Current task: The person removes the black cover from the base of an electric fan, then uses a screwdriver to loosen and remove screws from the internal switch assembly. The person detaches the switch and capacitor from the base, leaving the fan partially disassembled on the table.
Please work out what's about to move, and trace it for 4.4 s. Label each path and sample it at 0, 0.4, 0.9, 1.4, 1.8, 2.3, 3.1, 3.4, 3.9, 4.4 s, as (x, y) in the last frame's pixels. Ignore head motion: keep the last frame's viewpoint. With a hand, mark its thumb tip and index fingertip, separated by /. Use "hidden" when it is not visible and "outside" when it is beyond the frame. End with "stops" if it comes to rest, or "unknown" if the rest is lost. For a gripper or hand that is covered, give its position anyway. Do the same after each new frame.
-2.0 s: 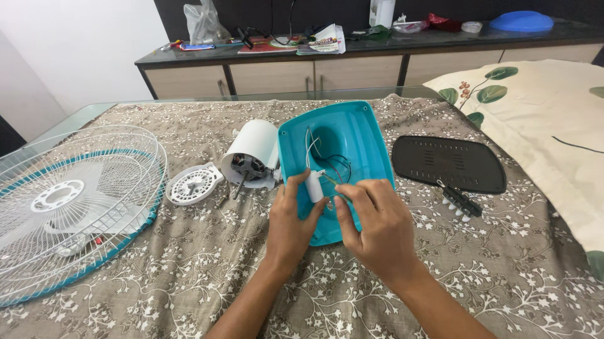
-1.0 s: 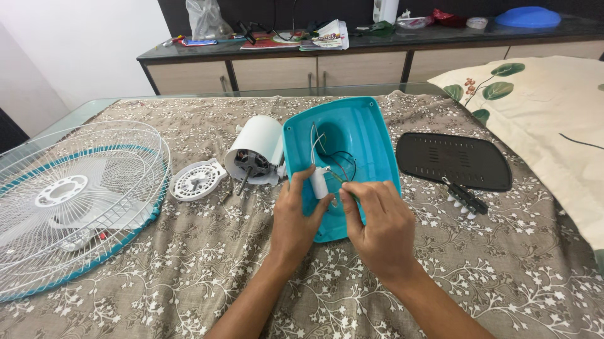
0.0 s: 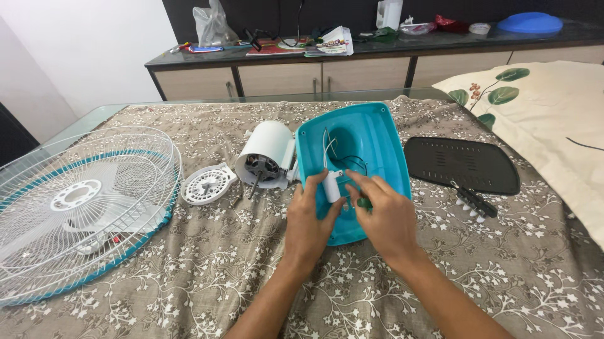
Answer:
white cylindrical capacitor: (331, 186) (333, 188) (333, 187) (331, 186) (331, 185) (331, 189) (333, 186) (344, 195) (385, 234) (392, 244)
green-handled screwdriver: (363, 202) (352, 197) (359, 197) (457, 199) (542, 205) (539, 212) (501, 207) (445, 240) (435, 253) (451, 250)
left hand: (342, 200)/(325, 171) (341, 202)/(327, 172) (344, 200)/(326, 171) (342, 199)/(324, 169) (343, 199)/(325, 169) (344, 203)/(323, 173) (347, 204)/(326, 173) (360, 214)/(334, 181) (398, 256)/(380, 214) (394, 263)/(388, 226)
right hand: (348, 191)/(349, 173) (343, 186)/(345, 174) (350, 185)/(353, 175) (437, 204)/(438, 199) (514, 215)/(523, 212) (514, 223)/(521, 219) (462, 209)/(479, 205) (414, 244)/(419, 228) (412, 241)/(415, 233) (392, 245)/(386, 223)

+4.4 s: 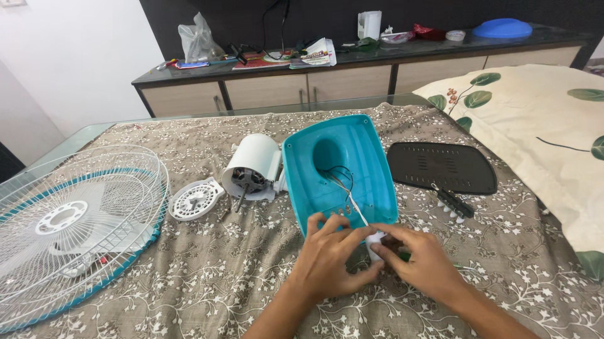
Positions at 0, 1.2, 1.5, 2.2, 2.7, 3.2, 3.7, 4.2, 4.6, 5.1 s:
white cylindrical capacitor: (376, 248) (329, 233) (327, 243) (334, 231) (332, 237) (330, 242) (329, 243) stops
left hand: (378, 266)/(370, 230) (324, 200)/(321, 191) (326, 200)/(323, 193) (334, 202)/(331, 197) (338, 206)/(334, 198) (334, 204)/(331, 196) (331, 202)/(329, 195) (321, 197)/(323, 197) (322, 197)/(323, 196) (326, 200)/(324, 199)
right hand: (376, 249)/(371, 227) (336, 196)/(334, 187) (333, 197)/(337, 191) (343, 198)/(342, 190) (349, 203)/(347, 192) (340, 190)/(338, 189) (340, 198)/(342, 195) (333, 195)/(333, 186) (343, 186)/(338, 175) (349, 186)/(344, 179)

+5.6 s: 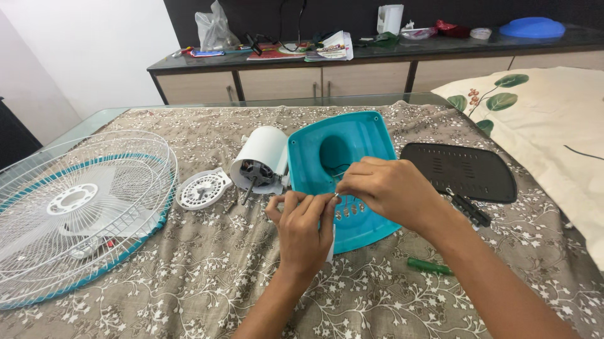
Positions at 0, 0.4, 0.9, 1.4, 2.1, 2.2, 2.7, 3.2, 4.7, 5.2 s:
white cylindrical capacitor: (331, 248) (334, 245) (337, 241) (339, 243) (347, 232) stops
left hand: (336, 200)/(333, 199) (341, 205)/(335, 202) (340, 205)/(335, 197) (341, 204)/(339, 187) (345, 190)/(342, 184) (345, 190)/(342, 186) (341, 192)/(338, 186) stops
right hand: (347, 194)/(345, 191) (355, 183)/(350, 177) (351, 197)/(351, 186) (354, 192)/(351, 185) (356, 187)/(355, 182) (356, 186)/(356, 182) (353, 182)/(355, 178) (347, 186)/(350, 194) (350, 191)/(350, 183) (353, 185)/(351, 176)

